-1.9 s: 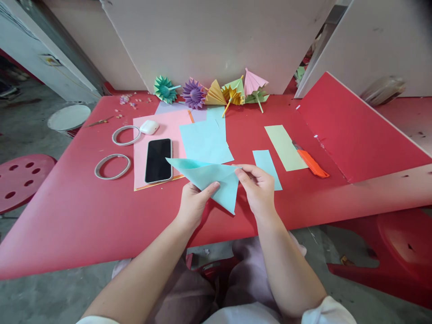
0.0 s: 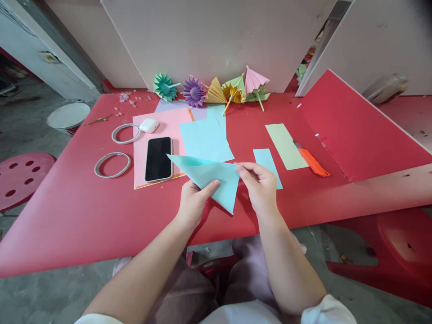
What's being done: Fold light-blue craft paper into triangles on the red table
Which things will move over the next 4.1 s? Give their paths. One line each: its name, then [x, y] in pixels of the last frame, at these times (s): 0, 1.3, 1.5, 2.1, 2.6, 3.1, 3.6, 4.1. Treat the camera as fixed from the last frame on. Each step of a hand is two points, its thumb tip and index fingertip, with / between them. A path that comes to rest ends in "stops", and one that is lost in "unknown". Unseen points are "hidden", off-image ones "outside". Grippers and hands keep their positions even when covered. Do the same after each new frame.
light-blue folded paper triangle: [213, 178] [214, 179] [214, 179] [214, 179] [214, 179] [218, 184] [228, 181] [228, 188]
left hand: [219, 181]/[216, 175] [219, 181]/[216, 177] [218, 181]/[216, 177] [218, 181]/[216, 176] [219, 181]/[217, 176] [221, 183]/[220, 178] [216, 179]/[211, 185] [213, 185]/[208, 194]
right hand: [241, 167]/[237, 165] [239, 169]/[237, 171] [238, 168]/[238, 171] [238, 170]/[237, 171] [239, 171]/[238, 172] [241, 176]/[241, 180] [248, 173]/[248, 178] [244, 182]/[246, 187]

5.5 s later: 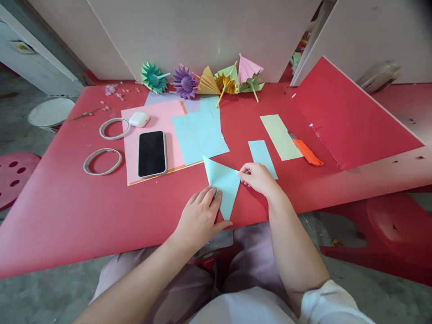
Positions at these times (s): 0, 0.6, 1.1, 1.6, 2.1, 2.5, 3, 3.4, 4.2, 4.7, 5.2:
left hand: [230, 221]/[223, 194] [247, 242]/[244, 210] [249, 225]/[242, 194] [239, 212]/[238, 191] [227, 202]/[237, 189] [228, 201]/[236, 188] [234, 200]/[233, 184] [231, 199]/[232, 183] [225, 193]/[229, 185] [223, 197]/[231, 186] [224, 197]/[231, 186]
right hand: [239, 173]/[241, 179] [235, 171]/[237, 175] [238, 176]/[236, 173] [242, 189]/[242, 184] [243, 187]/[243, 181] [241, 186]/[243, 189] [235, 177]/[238, 183] [234, 177]/[238, 182] [247, 188]/[249, 186] [246, 201]/[239, 195] [239, 215]/[231, 201]

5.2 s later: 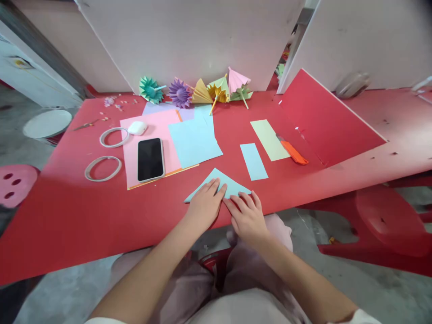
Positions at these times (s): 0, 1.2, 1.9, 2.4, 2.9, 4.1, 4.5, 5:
left hand: [219, 197]/[225, 186] [222, 198]/[225, 185] [222, 197]/[227, 187] [221, 200]/[224, 189] [229, 218]/[219, 190] [225, 227]/[219, 200] [221, 230]/[211, 203] [211, 229]/[197, 205]
right hand: [233, 212]/[225, 200] [222, 214]/[229, 192] [240, 195]/[234, 186] [218, 185]/[212, 174] stops

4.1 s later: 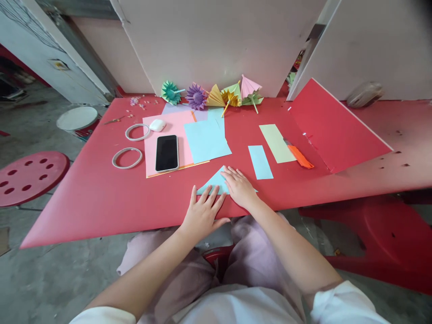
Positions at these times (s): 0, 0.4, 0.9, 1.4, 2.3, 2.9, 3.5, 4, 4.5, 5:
light-blue folded paper triangle: [223, 183] [222, 183] [221, 184] [222, 184] [222, 184] [223, 183] [223, 186] [199, 182] [223, 194] [221, 180]
left hand: [230, 219]/[226, 194] [227, 221]/[219, 195] [217, 219]/[206, 196] [203, 213]/[191, 198] [234, 218]/[229, 195] [220, 216]/[219, 195] [219, 216]/[220, 198] [198, 200]/[205, 197] [228, 214]/[232, 214] [245, 210]/[236, 187]
right hand: [227, 181]/[221, 172] [227, 181]/[221, 173] [227, 181]/[220, 172] [227, 181]/[220, 173] [223, 182]/[220, 172] [223, 190]/[223, 171] [268, 190]/[267, 174] [254, 204]/[246, 194] [239, 185]/[237, 185] [236, 175]/[237, 168]

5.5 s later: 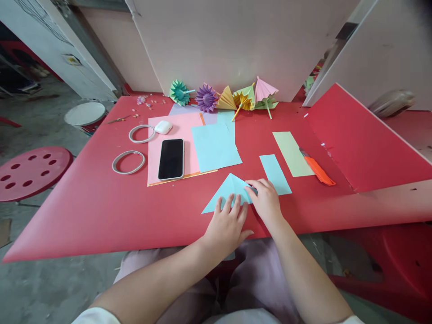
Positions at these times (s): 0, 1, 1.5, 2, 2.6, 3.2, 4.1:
right hand: [248, 186]/[246, 181] [244, 183]/[248, 188] [244, 183]/[248, 187] [244, 183]/[248, 187] [244, 183]/[248, 187] [244, 183]/[247, 186] [256, 216]/[246, 206]

